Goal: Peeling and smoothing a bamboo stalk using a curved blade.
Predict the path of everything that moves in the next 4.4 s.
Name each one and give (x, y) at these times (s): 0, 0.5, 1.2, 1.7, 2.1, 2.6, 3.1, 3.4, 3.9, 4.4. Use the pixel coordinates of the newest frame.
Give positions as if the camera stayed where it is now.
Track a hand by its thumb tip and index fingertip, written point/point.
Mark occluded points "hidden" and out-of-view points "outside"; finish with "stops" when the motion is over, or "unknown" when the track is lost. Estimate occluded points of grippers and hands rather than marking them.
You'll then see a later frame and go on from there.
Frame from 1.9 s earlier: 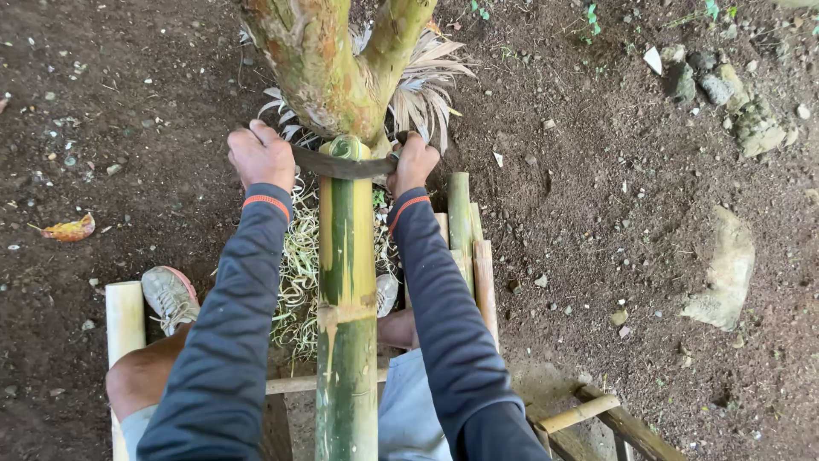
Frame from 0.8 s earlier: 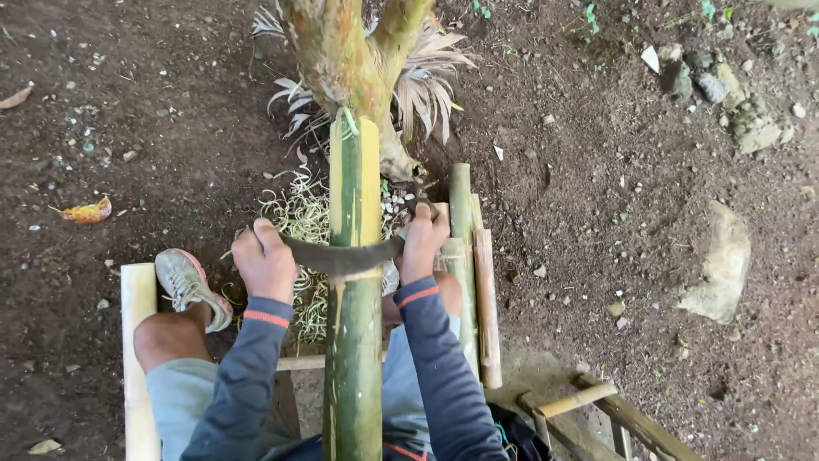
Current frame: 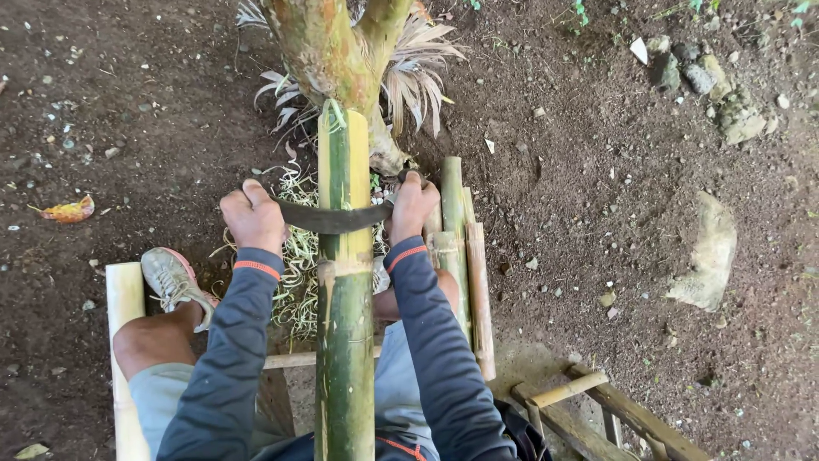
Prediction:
curved steel blade: (335, 222) (339, 186) (342, 127) (351, 138) (334, 278) (334, 236) (335, 177) (338, 151) (338, 121) (339, 157)
left hand: (252, 178)/(270, 208) (256, 139)/(267, 163) (261, 75)/(262, 90) (268, 87)/(274, 109) (253, 242)/(268, 268) (247, 196)/(260, 212) (252, 132)/(257, 149) (260, 107)/(269, 128) (259, 74)/(258, 88) (256, 120)/(259, 133)
right hand: (413, 172)/(409, 177) (414, 146)/(412, 151) (417, 99)/(415, 106) (418, 113)/(421, 119) (417, 216)/(417, 219) (416, 183)/(413, 188) (415, 137)/(417, 145) (417, 115)/(419, 124) (415, 90)/(412, 99) (418, 114)/(419, 122)

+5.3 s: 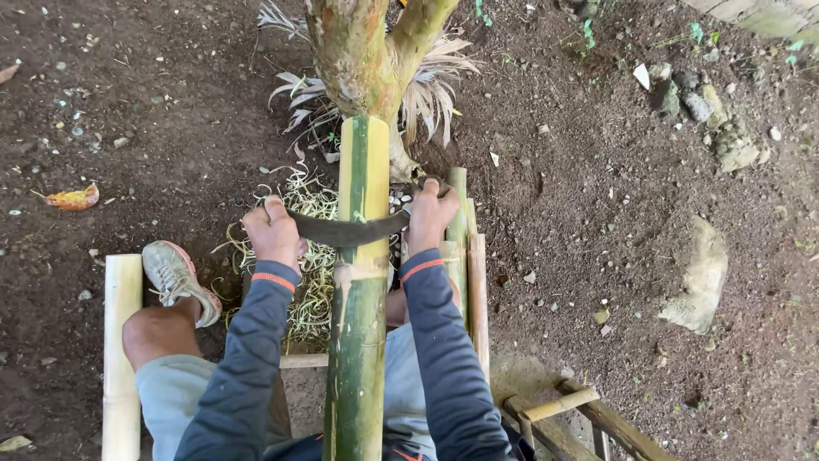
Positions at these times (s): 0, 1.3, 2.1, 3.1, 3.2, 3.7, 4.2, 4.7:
curved steel blade: (348, 234) (360, 134) (356, 165) (349, 228) (349, 218) (353, 179) (358, 145) (355, 138)
left hand: (273, 195)/(283, 219) (286, 91)/(285, 105) (279, 123)/(280, 136) (274, 193)/(281, 213) (276, 184)/(284, 204) (279, 146)/(282, 157) (283, 100)/(284, 112) (282, 110)/(283, 122)
right hand: (432, 178)/(428, 182) (438, 98)/(443, 110) (433, 135)/(433, 139) (433, 171)/(432, 175) (434, 164)/(434, 169) (435, 126)/(439, 133) (442, 98)/(448, 106) (433, 101)/(438, 111)

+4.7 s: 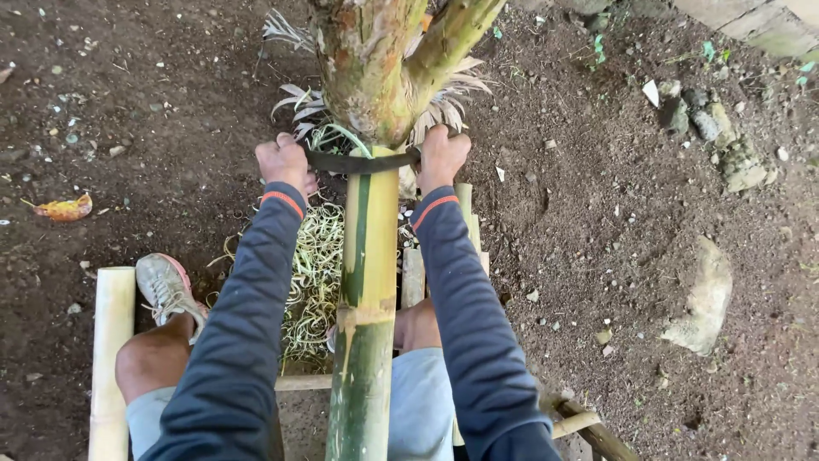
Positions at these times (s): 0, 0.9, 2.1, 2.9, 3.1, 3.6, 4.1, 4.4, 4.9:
curved steel blade: (358, 165) (343, 317) (351, 167) (346, 274) (343, 327) (335, 346) (336, 302) (347, 301) (344, 274)
thick, partly peeled green bamboo stalk: (366, 314) (366, 314) (366, 314) (366, 314) (346, 315) (347, 321) (342, 316) stops
left hand: (282, 136)/(282, 147) (271, 281)/(274, 295) (279, 140)/(279, 150) (269, 259)/(282, 271) (323, 427)/(335, 380) (361, 437)/(354, 397) (297, 345)/(295, 331) (267, 259)/(287, 283) (260, 231)/(283, 257)
right hand: (441, 129)/(444, 137) (437, 247)/(440, 242) (441, 120)/(444, 130) (440, 203)/(442, 205) (427, 266)/(421, 262) (412, 293)/(406, 296) (434, 258)/(428, 255) (430, 246)/(428, 247) (421, 222)/(417, 225)

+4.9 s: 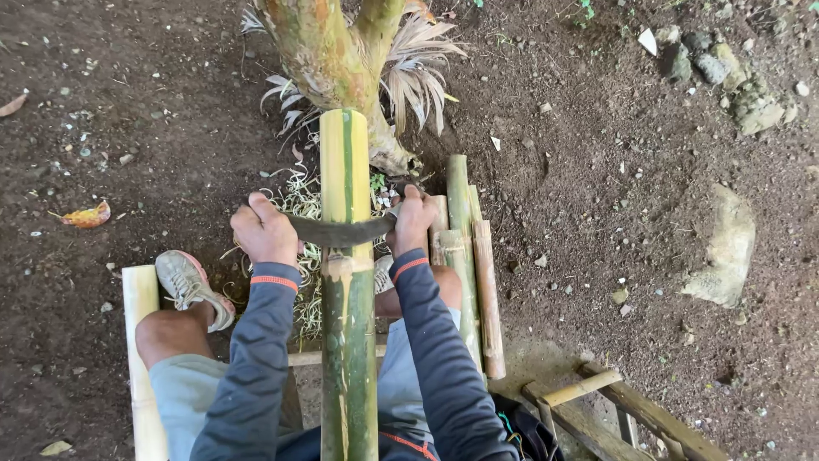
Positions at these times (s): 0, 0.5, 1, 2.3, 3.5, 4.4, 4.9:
curved steel blade: (339, 234) (340, 189) (335, 165) (331, 252) (336, 195) (341, 150) (344, 129)
left hand: (254, 193)/(278, 216) (254, 143)/(269, 169) (250, 119)/(259, 140) (248, 206)/(265, 234) (250, 149)/(272, 178) (257, 101)/(269, 126) (259, 86)/(267, 106)
right hand: (411, 184)/(407, 188) (407, 146)/(401, 150) (405, 122)/(399, 128) (412, 195)/(407, 197) (408, 150)/(406, 154) (413, 111)/(409, 120) (411, 92)/(407, 103)

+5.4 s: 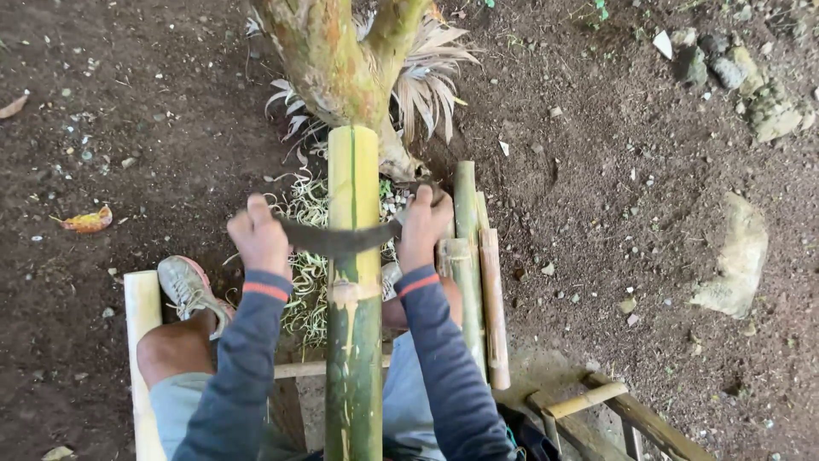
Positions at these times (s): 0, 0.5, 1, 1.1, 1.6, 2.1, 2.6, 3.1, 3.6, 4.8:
curved steel blade: (340, 242) (341, 270) (341, 188) (343, 175) (348, 143) (345, 174) (341, 268) (340, 234) (343, 268) (350, 162)
left hand: (253, 197)/(269, 223) (256, 230)/(276, 259) (254, 148)/(261, 162) (259, 133)/(267, 149) (264, 98)/(268, 115) (264, 143)/(268, 156) (266, 235)/(270, 246) (260, 203)/(266, 215) (261, 233)/(271, 248) (269, 132)/(273, 146)
right hand: (427, 190)/(426, 193) (426, 206)/(422, 210) (422, 141)/(419, 148) (421, 132)/(420, 140) (424, 107)/(421, 116) (427, 126)/(431, 136) (428, 209)/(432, 211) (425, 176)/(427, 185) (430, 205)/(431, 207) (427, 111)/(428, 117)

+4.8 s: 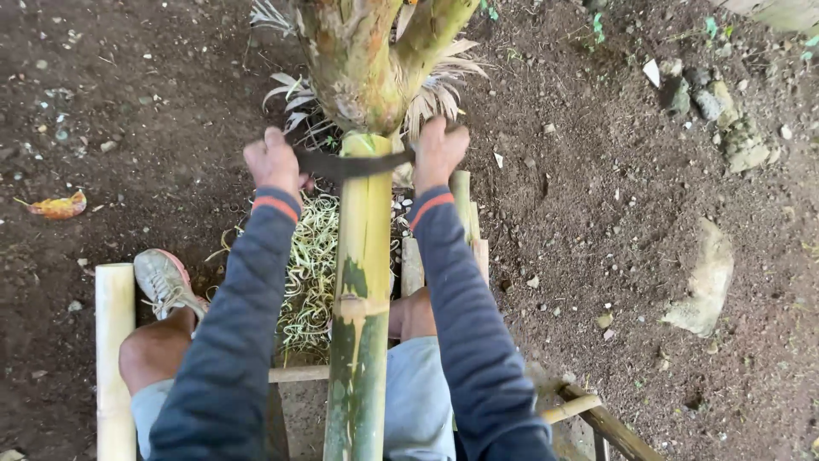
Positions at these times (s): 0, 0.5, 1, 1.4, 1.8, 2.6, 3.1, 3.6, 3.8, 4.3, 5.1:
curved steel blade: (354, 166) (345, 293) (345, 264) (348, 273) (350, 239) (357, 151) (362, 160) (359, 291) (354, 344) (346, 406) (415, 293)
thick, partly peeled green bamboo stalk: (361, 306) (361, 306) (361, 306) (361, 306) (361, 306) (361, 306) (361, 306) (361, 306) (361, 306) (361, 306) (359, 334)
left hand: (270, 128)/(273, 142) (256, 253)/(277, 283) (259, 219)/(276, 248) (263, 225)/(271, 246) (265, 191)/(273, 210) (273, 98)/(277, 118) (279, 105)/(286, 127) (278, 247)/(293, 280) (269, 302)/(285, 336) (267, 374)/(283, 402) outside/(373, 414)
right hand: (439, 121)/(438, 126) (433, 226)/(430, 229) (434, 205)/(431, 209) (441, 217)/(438, 221) (445, 186)/(444, 189) (446, 110)/(445, 118) (443, 125)/(444, 132) (447, 233)/(441, 233) (446, 278)/(439, 277) (432, 320)/(422, 317) (507, 280)/(494, 273)

